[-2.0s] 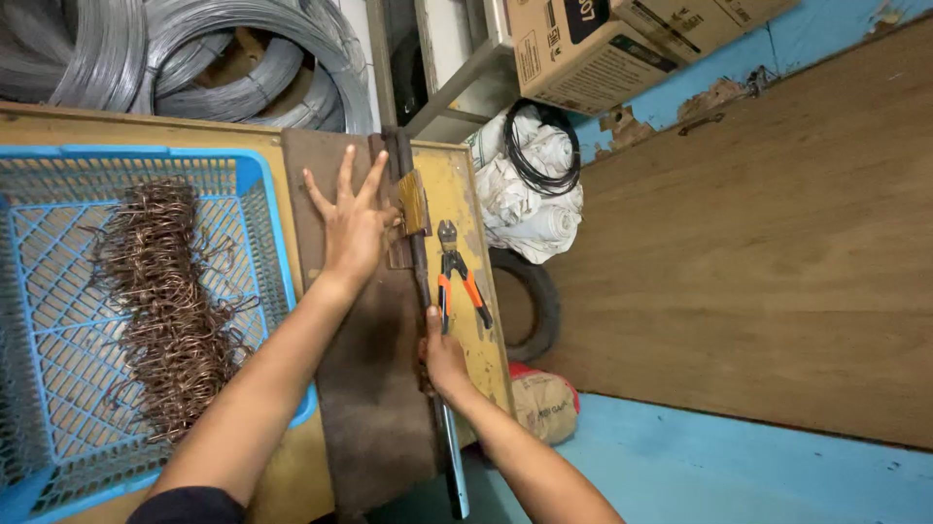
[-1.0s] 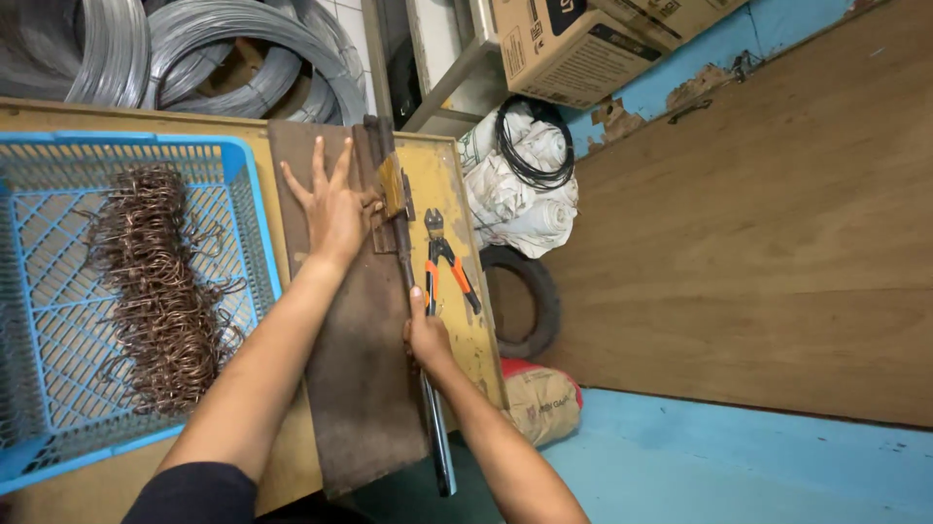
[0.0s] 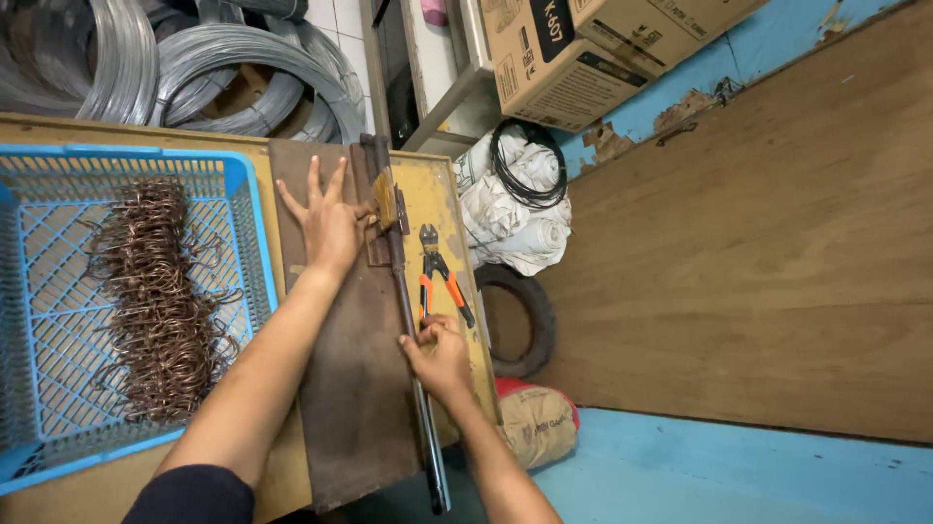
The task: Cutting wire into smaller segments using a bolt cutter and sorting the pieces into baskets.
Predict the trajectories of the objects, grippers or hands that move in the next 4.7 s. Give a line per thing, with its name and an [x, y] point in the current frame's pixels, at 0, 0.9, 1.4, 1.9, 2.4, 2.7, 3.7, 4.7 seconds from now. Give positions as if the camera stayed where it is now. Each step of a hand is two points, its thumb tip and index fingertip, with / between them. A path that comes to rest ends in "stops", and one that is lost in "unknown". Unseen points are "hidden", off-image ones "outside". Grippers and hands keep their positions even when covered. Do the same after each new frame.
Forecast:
long metal lever handle: [410, 327] [429, 327] [411, 328] [402, 293] stops
small copper wire piece: [375, 218] [371, 252] [347, 264] [314, 305] [150, 191] [152, 192] hidden hidden
left hand: [374, 215]/[375, 208] [355, 257]/[353, 252] [328, 269]/[327, 265] [298, 310]/[300, 304] [128, 202]/[132, 196] [122, 200]/[130, 192] [17, 288]/[26, 266] outside
right hand: [403, 342]/[418, 346] [419, 331]/[434, 335] [402, 340]/[418, 346] [326, 319]/[322, 299] [173, 202]/[162, 189] [172, 195]/[168, 185] [146, 209]/[119, 193] outside

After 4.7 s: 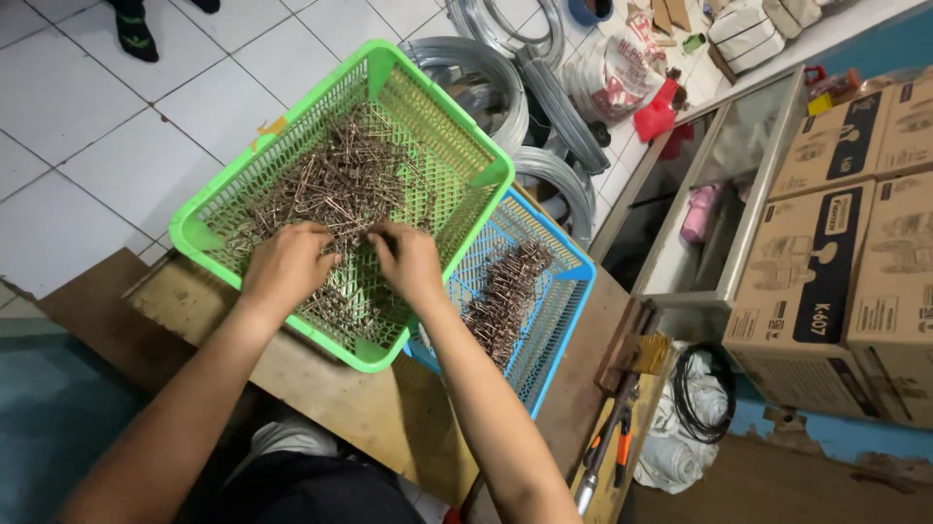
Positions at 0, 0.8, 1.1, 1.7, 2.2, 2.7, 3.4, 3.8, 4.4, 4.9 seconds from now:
long metal lever handle: [611, 425] [611, 425] [611, 425] [600, 454] [634, 466] [636, 465] [620, 456] [613, 455] [620, 462] [624, 455]
small copper wire piece: [354, 240] [503, 293] [572, 342] [638, 354] [609, 356] [609, 362] [632, 367] [642, 371] [650, 372] [650, 371]
left hand: [335, 259]/[334, 244] [485, 290]/[494, 285] [561, 334]/[566, 331] [626, 347]/[627, 345] [600, 344]/[600, 339] [604, 354]/[599, 347] [623, 364]/[626, 360] [631, 364]/[638, 366] stops
right hand: [368, 238]/[368, 229] [518, 292]/[515, 286] [591, 367]/[596, 361] [589, 466]/[592, 479] [625, 477]/[628, 487] [625, 479]/[628, 489] [605, 474]/[612, 484] [599, 471]/[603, 484] [645, 446]/[576, 457] [642, 442]/[607, 478]

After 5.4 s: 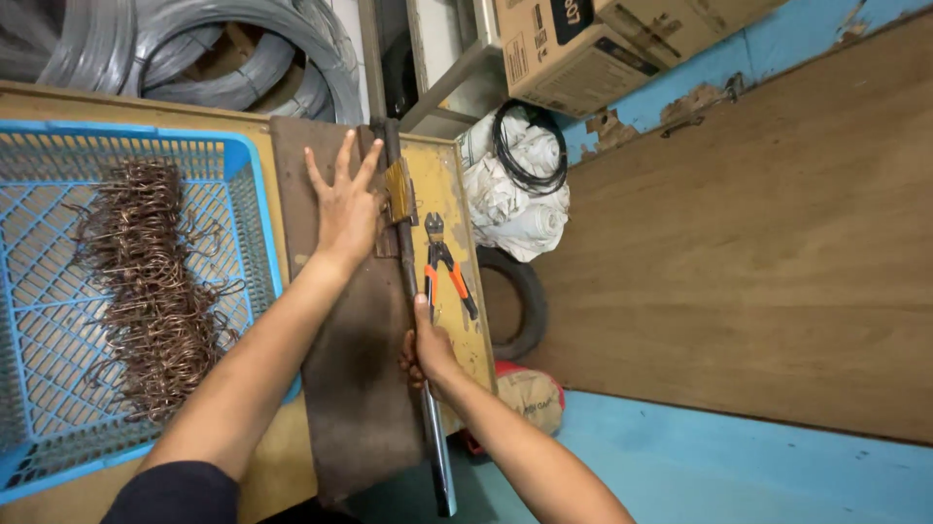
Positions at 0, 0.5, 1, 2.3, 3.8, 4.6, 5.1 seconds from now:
long metal lever handle: [418, 313] [418, 306] [417, 309] [414, 320] [449, 315] [408, 329] [408, 329]
small copper wire piece: [391, 202] [388, 201] [388, 206] [384, 211] [384, 246] [201, 366] [169, 396]
left hand: [385, 198]/[391, 201] [388, 196]/[383, 149] [390, 202]/[380, 182] [388, 207]/[382, 204] [370, 242]/[372, 225] [183, 378]/[188, 370] [136, 404]/[144, 389]
right hand: [419, 296]/[405, 359] [422, 292]/[414, 351] [411, 298]/[396, 360] [402, 335]/[425, 336] [443, 321]/[454, 316] [357, 336]/[361, 321] [193, 397]/[186, 389]

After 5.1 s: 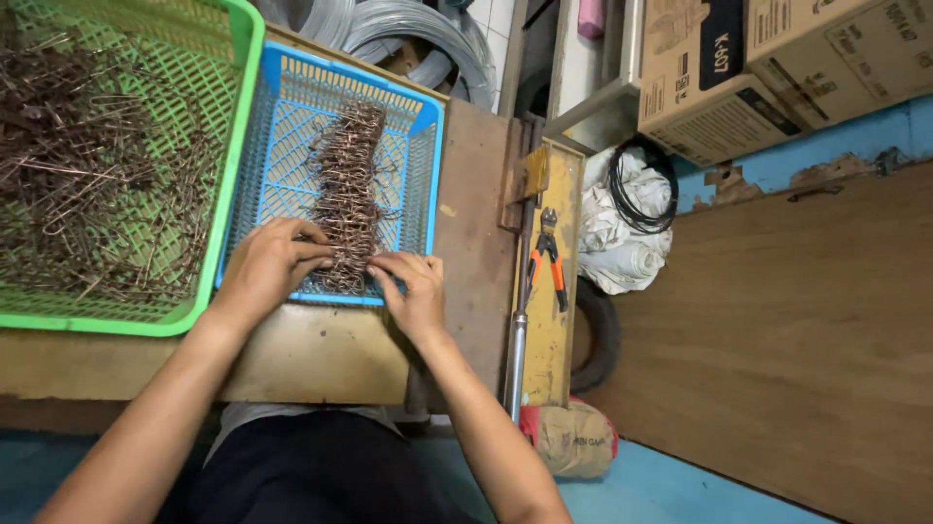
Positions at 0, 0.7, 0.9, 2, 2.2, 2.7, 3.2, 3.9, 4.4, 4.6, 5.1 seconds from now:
long metal lever handle: [523, 288] [523, 288] [523, 288] [523, 288] [523, 288] [523, 288] [523, 288] [525, 286] [547, 288] [562, 282] [549, 288]
small copper wire piece: hidden hidden hidden [99, 191] [94, 183] [190, 148] [429, 195] [498, 201] [507, 188] [508, 189] [523, 193]
left hand: [325, 265]/[333, 257] [321, 270]/[325, 262] [308, 266]/[316, 256] [74, 224]/[72, 217] [49, 213]/[43, 204] [170, 151]/[177, 145] [391, 201]/[401, 190] [476, 201]/[478, 198] [491, 185]/[489, 182] [496, 189]/[491, 184] [519, 191]/[519, 186]
right hand: [366, 270]/[366, 261] [369, 275]/[368, 268] [370, 262]/[369, 255] [129, 179]/[135, 175] [126, 162]/[120, 132] [208, 164]/[197, 126] [463, 192]/[457, 199] [514, 304]/[522, 313] [538, 303]/[545, 309] [551, 299]/[556, 302] [538, 305]/[544, 307]

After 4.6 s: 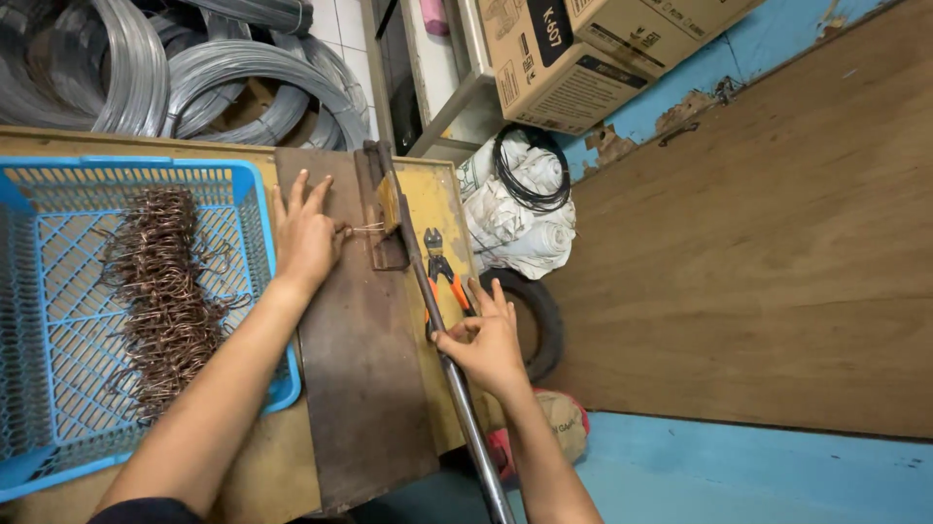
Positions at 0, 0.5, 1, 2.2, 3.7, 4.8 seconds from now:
long metal lever handle: [437, 320] [428, 329] [418, 333] [419, 325] [411, 312] [411, 321]
small copper wire piece: [366, 229] [382, 228] [386, 227] [388, 225] [381, 221] [378, 223]
left hand: [351, 232]/[345, 228] [376, 227]/[375, 222] [376, 224]/[377, 221] [379, 220]/[380, 224] [380, 214]/[375, 202] [380, 216]/[376, 212]
right hand: [434, 340]/[443, 340] [425, 349]/[434, 347] [413, 355]/[423, 355] [420, 294]/[407, 352] [406, 301]/[396, 360] [408, 325]/[418, 336]

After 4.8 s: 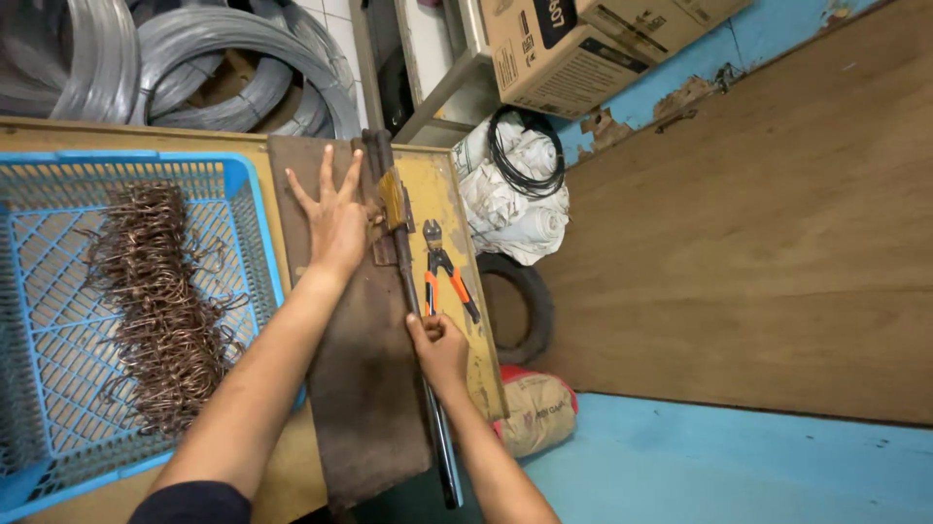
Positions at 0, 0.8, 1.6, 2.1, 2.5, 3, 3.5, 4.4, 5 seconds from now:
long metal lever handle: [415, 317] [436, 312] [434, 318] [412, 310] stops
small copper wire piece: [379, 215] [383, 232] [373, 251] [310, 352] [160, 356] [142, 193] [155, 182] hidden hidden
left hand: [381, 209]/[376, 205] [380, 228]/[379, 231] [360, 255]/[351, 251] [290, 358]/[285, 355] [135, 364]/[141, 356] [115, 192]/[121, 187] [123, 193]/[132, 189] outside outside
right hand: [410, 320]/[419, 329] [431, 319]/[446, 321] [427, 325]/[440, 325] [398, 322]/[419, 294] [174, 368]/[162, 342] [167, 197]/[155, 179] [196, 194]/[179, 179] outside outside

